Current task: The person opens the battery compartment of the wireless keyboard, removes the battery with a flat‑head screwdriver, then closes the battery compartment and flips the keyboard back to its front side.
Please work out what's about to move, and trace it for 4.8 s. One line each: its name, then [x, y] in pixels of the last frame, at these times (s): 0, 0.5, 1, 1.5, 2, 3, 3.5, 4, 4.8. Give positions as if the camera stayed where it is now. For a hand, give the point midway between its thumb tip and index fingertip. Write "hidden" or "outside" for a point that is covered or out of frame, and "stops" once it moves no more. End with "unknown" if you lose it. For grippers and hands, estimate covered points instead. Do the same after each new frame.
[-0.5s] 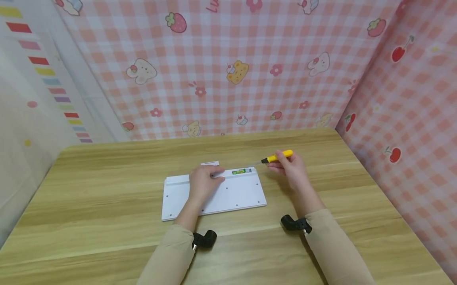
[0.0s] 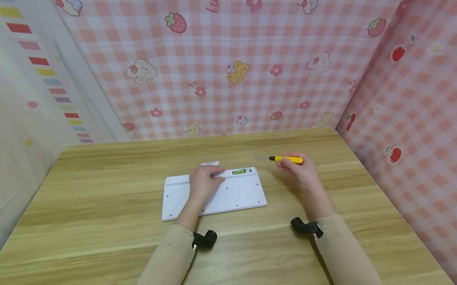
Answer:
yellow-handled screwdriver: [280, 159] [296, 161] [319, 173] [324, 183] stops
right hand: [279, 157] [294, 162] [317, 172] [321, 179] [324, 177] [277, 168] [252, 168] [242, 168] [241, 169]

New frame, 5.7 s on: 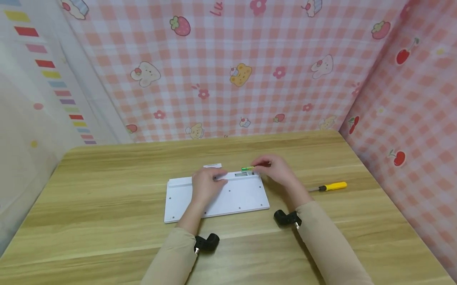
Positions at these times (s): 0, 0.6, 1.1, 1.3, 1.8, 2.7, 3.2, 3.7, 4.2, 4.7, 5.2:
small green battery: [247, 169] [253, 162] stops
white battery cover: [213, 166] [213, 166] [213, 166] [213, 166] [213, 166] [213, 166] [212, 167] [214, 167] [234, 166] [242, 173] [243, 173]
left hand: [226, 174] [225, 174] [226, 174] [226, 174] [226, 174] [206, 174] stops
right hand: [251, 165] [255, 161] [255, 160] [256, 160] [255, 157] [217, 162] [214, 164] [218, 164] [237, 163] [245, 169] [247, 169]

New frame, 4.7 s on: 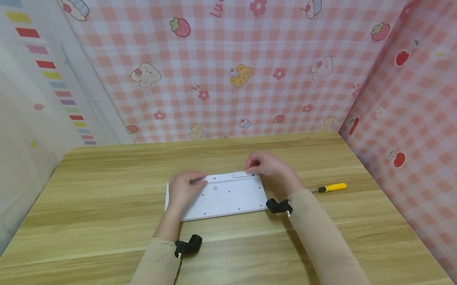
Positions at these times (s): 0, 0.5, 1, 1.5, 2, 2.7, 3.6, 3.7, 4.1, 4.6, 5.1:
white wireless keyboard: [216, 196] [216, 196] [216, 196] [216, 196] [216, 196] [216, 196] [216, 196] [216, 196] [217, 196] [216, 195] [216, 180]
white battery cover: [242, 174] [243, 174] [243, 174] [243, 175] [243, 174] [243, 174] [244, 174] [244, 174] [245, 174] [244, 169] [235, 144]
left hand: [206, 176] [206, 175] [206, 175] [206, 175] [206, 175] [206, 176] [228, 183] [234, 186] [243, 193] [243, 187] [235, 169]
right hand: [245, 169] [246, 170] [246, 172] [245, 174] [245, 174] [245, 174] [251, 167] [253, 166] [258, 160] [266, 156] [265, 155]

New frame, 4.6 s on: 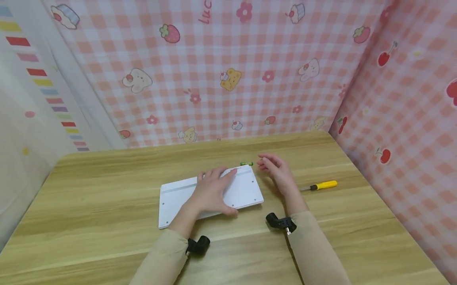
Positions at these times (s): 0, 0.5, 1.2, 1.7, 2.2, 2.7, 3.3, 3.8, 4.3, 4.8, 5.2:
white wireless keyboard: [210, 196] [208, 181] [201, 163] [187, 155] [191, 154] [191, 149] [189, 160] [201, 178] [207, 192] stops
white battery cover: [237, 170] [227, 146] hidden hidden hidden hidden hidden hidden hidden hidden hidden
left hand: [236, 187] [227, 169] [205, 148] [184, 132] [187, 133] [185, 124] [170, 146] [166, 179] [167, 202] stops
right hand: [259, 156] [257, 155] [242, 160] [222, 174] [202, 176] [210, 171] [212, 176] [217, 189] [219, 199] [219, 202] [222, 204]

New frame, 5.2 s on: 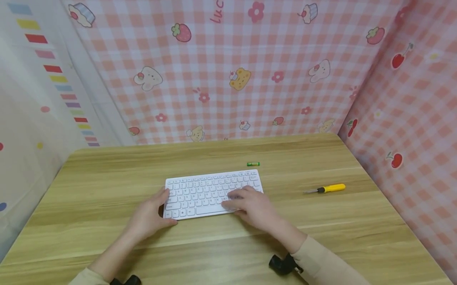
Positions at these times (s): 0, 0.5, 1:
right hand: [228, 203] [254, 178] unknown

